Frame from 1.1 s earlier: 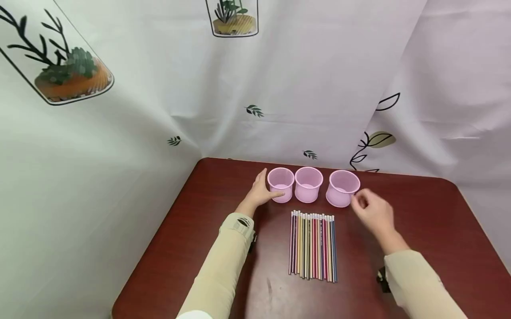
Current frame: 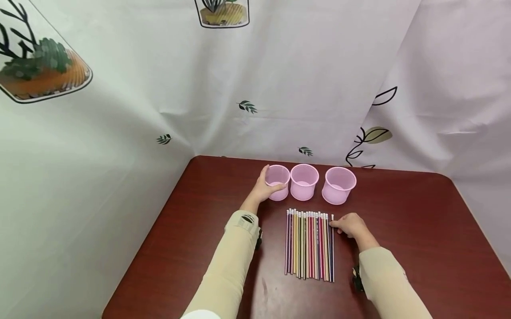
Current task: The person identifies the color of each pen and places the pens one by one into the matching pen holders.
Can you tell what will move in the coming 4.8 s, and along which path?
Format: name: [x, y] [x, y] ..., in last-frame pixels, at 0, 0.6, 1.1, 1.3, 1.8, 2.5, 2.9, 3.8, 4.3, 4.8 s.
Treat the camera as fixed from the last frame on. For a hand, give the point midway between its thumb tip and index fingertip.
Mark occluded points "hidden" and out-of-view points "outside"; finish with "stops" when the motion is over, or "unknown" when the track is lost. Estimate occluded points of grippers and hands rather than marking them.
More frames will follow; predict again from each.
dark blue pencil: [333, 248] [335, 250] [339, 247] [339, 240] [338, 223] [347, 190] [350, 176] [354, 160] [354, 163] [349, 172]
right hand: [332, 230] [333, 232] [336, 228] [339, 221] [341, 199] [352, 167] [356, 155] [362, 138] [365, 150] [363, 161]

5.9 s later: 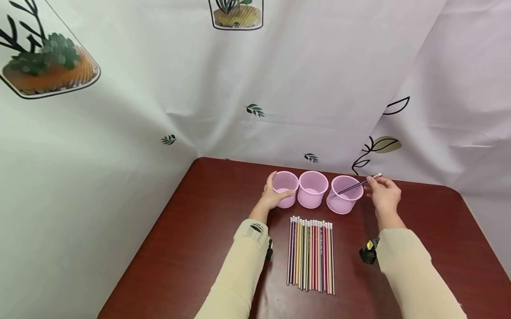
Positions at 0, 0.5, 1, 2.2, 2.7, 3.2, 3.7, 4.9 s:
dark blue pencil: [333, 259] [333, 259] [333, 259] [334, 257] [336, 257] [342, 252] [347, 239] [366, 192]
right hand: [372, 178] [374, 178] [370, 195] [335, 234] [334, 236] [339, 227] [348, 209] [380, 167]

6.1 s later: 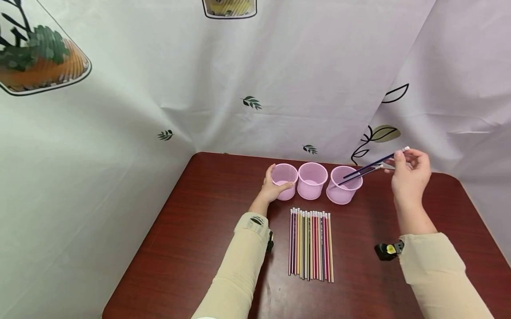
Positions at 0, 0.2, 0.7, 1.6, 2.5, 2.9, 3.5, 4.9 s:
dark blue pencil: [375, 163] [373, 166] [365, 176] [360, 178] stops
right hand: [403, 150] [400, 155] [385, 167] [379, 173] [367, 179] [327, 211] [321, 228] [322, 224]

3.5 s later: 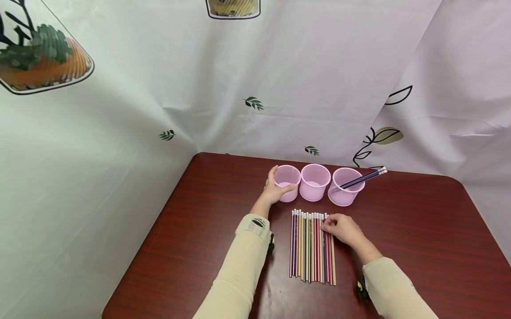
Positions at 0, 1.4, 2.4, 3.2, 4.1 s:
dark blue pencil: [327, 248] [325, 243] [328, 226] [333, 217] [341, 196]
right hand: [323, 230] [324, 226] [330, 207] [337, 195] [348, 180]

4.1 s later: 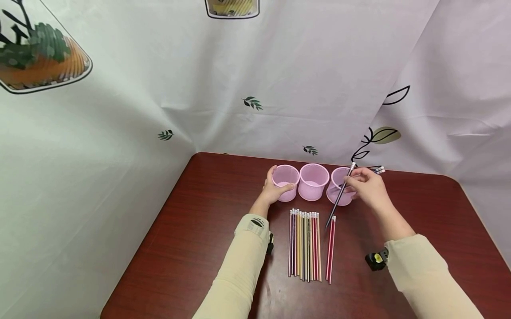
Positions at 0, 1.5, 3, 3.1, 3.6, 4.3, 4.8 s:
dark blue pencil: [340, 195] [350, 181] [366, 171] [366, 173] [361, 178] stops
right hand: [347, 179] [362, 166] [384, 161] [381, 165] [374, 174] stops

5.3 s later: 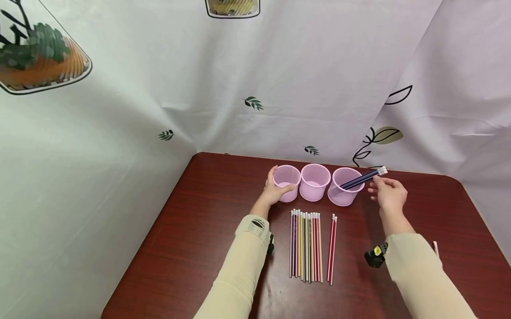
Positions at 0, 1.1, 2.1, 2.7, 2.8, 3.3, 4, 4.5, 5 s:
dark blue pencil: [310, 248] [310, 248] [309, 248] [310, 248] [310, 248] [311, 247] [312, 243] [315, 235] [319, 225]
right hand: [378, 178] [313, 220] [311, 232] [310, 233] [310, 233] [310, 233] [311, 230] [314, 221] [320, 212]

